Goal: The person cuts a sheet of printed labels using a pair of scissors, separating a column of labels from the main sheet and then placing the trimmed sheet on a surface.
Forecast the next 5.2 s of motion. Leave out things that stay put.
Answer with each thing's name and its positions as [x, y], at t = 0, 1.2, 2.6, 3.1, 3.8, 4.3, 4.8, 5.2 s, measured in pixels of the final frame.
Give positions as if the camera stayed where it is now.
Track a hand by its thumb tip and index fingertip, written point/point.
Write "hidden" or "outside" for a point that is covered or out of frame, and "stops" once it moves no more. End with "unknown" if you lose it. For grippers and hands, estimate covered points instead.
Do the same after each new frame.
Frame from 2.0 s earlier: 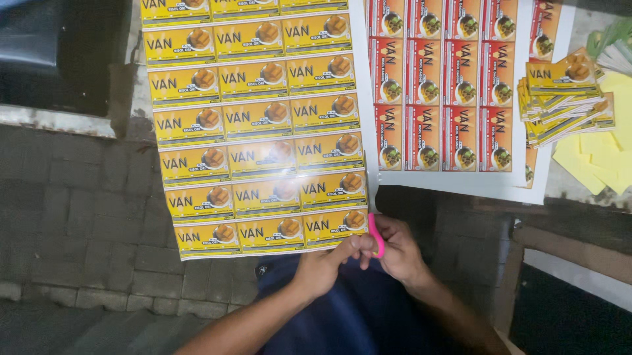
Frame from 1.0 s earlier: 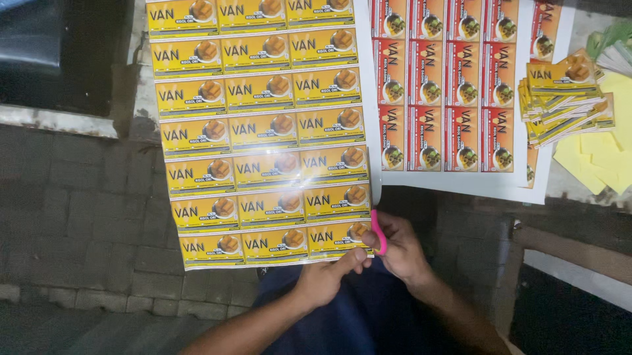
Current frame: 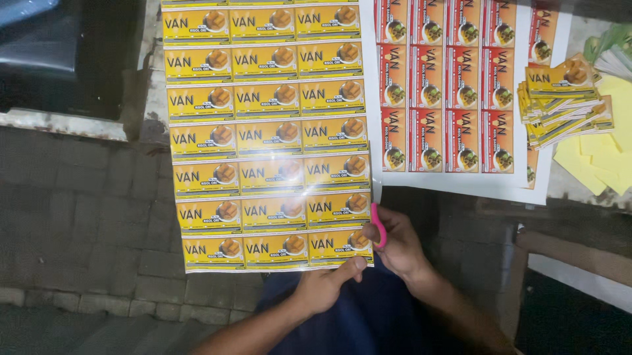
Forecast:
yellow label sheet: [269, 130] [272, 130] [274, 136] [273, 135] [285, 133] [291, 165] [276, 198] [282, 208]
pink-handled scissors: [374, 207] [375, 202] [377, 198] [377, 197] [383, 192] [387, 195] [382, 226] [386, 237]
left hand: [362, 260]/[357, 278] [363, 276]/[357, 294] [362, 290]/[357, 304] [361, 289]/[355, 303] [325, 293]/[317, 271] [314, 333]/[321, 308] outside/[294, 352] outside
right hand: [365, 231]/[348, 209] [366, 226]/[348, 207] [364, 220]/[349, 199] [364, 219]/[349, 200] [377, 212]/[358, 195] [379, 213]/[368, 214] [382, 252]/[356, 236] [365, 247]/[354, 231]

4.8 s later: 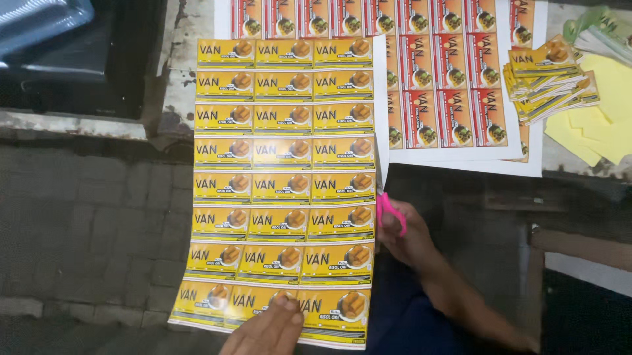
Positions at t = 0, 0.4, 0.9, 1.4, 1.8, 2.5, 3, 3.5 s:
pink-handled scissors: [382, 195] [387, 205] [384, 200] [386, 204] [384, 204] [384, 210] [383, 193] [383, 193]
left hand: [305, 341]/[302, 314] [336, 323]/[333, 321] [328, 316]/[328, 314] [326, 314]/[329, 309] [324, 316]/[329, 310] [324, 315]/[327, 313] [315, 321]/[327, 316] [316, 326]/[324, 320]
right hand: [383, 216]/[359, 209] [367, 215]/[356, 203] [367, 211]/[355, 200] [367, 211]/[359, 196] [367, 212]/[357, 196] [363, 213]/[353, 197] [366, 203]/[353, 193] [371, 203]/[354, 191]

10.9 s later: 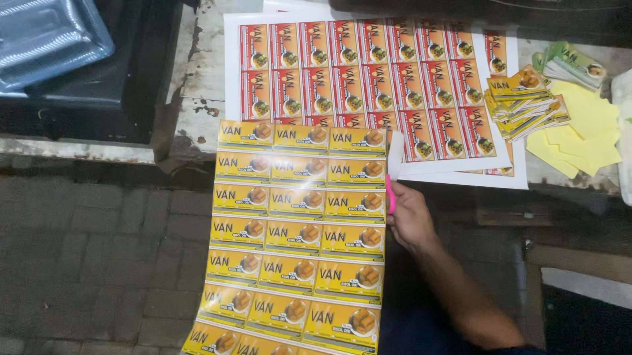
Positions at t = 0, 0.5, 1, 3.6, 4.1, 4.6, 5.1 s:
yellow label sheet: hidden hidden outside [253, 67] [253, 67] [253, 67] [270, 93]
pink-handled scissors: [390, 187] [387, 178] [394, 181] hidden hidden [351, 228] [367, 236]
white paper strip: [396, 156] [392, 160] [392, 163] outside outside outside outside
right hand: [377, 195]/[367, 185] [375, 192]/[372, 194] [381, 196]/[375, 195] unknown

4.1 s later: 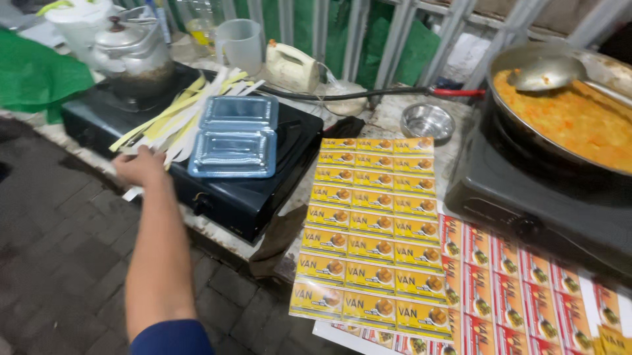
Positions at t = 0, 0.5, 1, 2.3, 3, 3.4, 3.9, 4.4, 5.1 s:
yellow label sheet: [373, 222] [373, 222] [377, 251] stops
white paper strip: [173, 128] [185, 162] [185, 162] hidden hidden hidden hidden hidden hidden
left hand: [140, 148]/[126, 154] [339, 261]/[334, 228] outside/[404, 331] outside outside outside outside outside outside

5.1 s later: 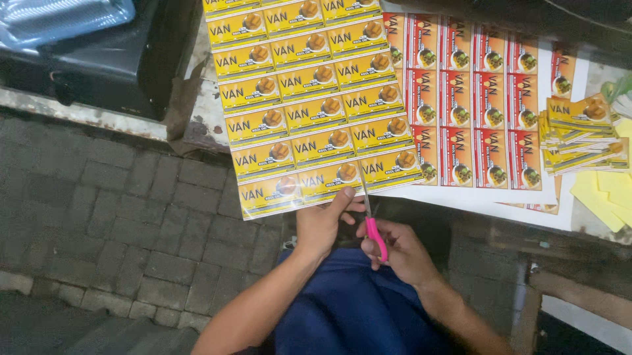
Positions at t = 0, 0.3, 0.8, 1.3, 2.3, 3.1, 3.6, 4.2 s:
yellow label sheet: [308, 92] [308, 92] [308, 92] [308, 92] [323, 102] [323, 102] [322, 102] [327, 111]
left hand: [353, 187]/[349, 190] [353, 187]/[350, 190] [354, 189]/[350, 191] [353, 189]/[350, 191] [359, 206]/[355, 223] [359, 207]/[355, 224] [360, 206]/[356, 223] [365, 226]/[361, 248]
right hand: [360, 245]/[359, 237] [360, 244]/[360, 238] [360, 244]/[359, 240] [360, 244]/[360, 240] [363, 241]/[363, 240] [362, 242]/[363, 240] [361, 243]/[361, 240] [360, 239]/[368, 248]

